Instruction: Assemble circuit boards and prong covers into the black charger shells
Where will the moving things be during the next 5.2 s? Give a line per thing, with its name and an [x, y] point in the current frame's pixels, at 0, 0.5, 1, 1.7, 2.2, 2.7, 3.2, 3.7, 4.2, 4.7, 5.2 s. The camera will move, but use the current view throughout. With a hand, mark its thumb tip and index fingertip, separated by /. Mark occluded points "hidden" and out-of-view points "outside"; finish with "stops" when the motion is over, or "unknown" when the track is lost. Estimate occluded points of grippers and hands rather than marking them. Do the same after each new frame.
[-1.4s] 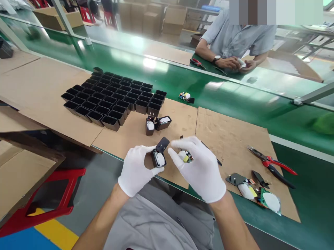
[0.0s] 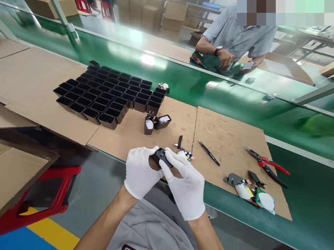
black charger shell with prong cover: [159, 158] [157, 158] [153, 156] [153, 157] [155, 155] [155, 157] [158, 155] [164, 157] [160, 157] [167, 162] [179, 162]
left hand: [162, 159]/[157, 150] [160, 157]/[156, 150] [155, 153]/[153, 149] [154, 152]/[152, 149] [155, 151]/[154, 153] [156, 151]/[153, 155] [133, 146]/[137, 137] [138, 147]/[142, 140] [138, 148]/[142, 141] [157, 167]/[156, 147] [185, 173]/[178, 144]
right hand: [165, 161]/[164, 153] [164, 161]/[162, 151] [160, 159]/[155, 150] [159, 156]/[154, 152] [159, 161]/[155, 150] [159, 158]/[152, 153] [163, 160]/[161, 151] [164, 162]/[171, 154] [160, 161]/[158, 153] [169, 164]/[165, 153] [187, 161]/[191, 154]

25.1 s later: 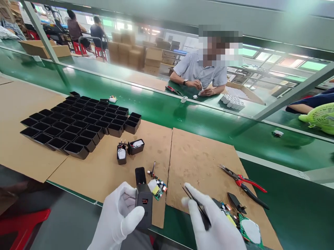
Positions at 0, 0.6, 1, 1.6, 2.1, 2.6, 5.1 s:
black charger shell with prong cover: [144, 206] [123, 181] [126, 180] [123, 186] [123, 183] stops
black tweezers: [198, 207] [193, 182] stops
left hand: [143, 198]/[139, 204] [122, 194]/[114, 178] [122, 188]/[123, 171] [120, 198]/[121, 178] [125, 178]/[124, 174] [125, 178]/[124, 176] [88, 161]/[93, 157]
right hand: [188, 201]/[186, 186] [122, 197]/[129, 179] [139, 176]/[133, 161] [125, 184]/[127, 173] [126, 181]/[126, 177] [131, 188]/[127, 175] [132, 191]/[128, 176]

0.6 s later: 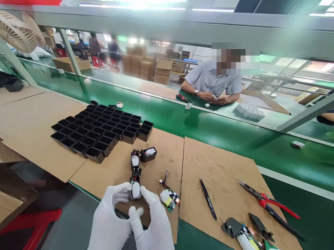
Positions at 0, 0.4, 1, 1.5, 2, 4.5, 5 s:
black charger shell with prong cover: [136, 190] [138, 189] [136, 195] [136, 192] [138, 191] [138, 192] [164, 215]
left hand: [135, 203]/[127, 186] [134, 197]/[136, 179] [132, 207]/[135, 187] [138, 186]/[137, 183] [138, 187]/[137, 184] [105, 167]/[108, 164] [147, 236]/[148, 200]
right hand: [135, 207]/[141, 188] [152, 187]/[146, 170] [138, 193]/[140, 182] [140, 190]/[139, 186] [143, 197]/[139, 184] [144, 201]/[141, 186] unknown

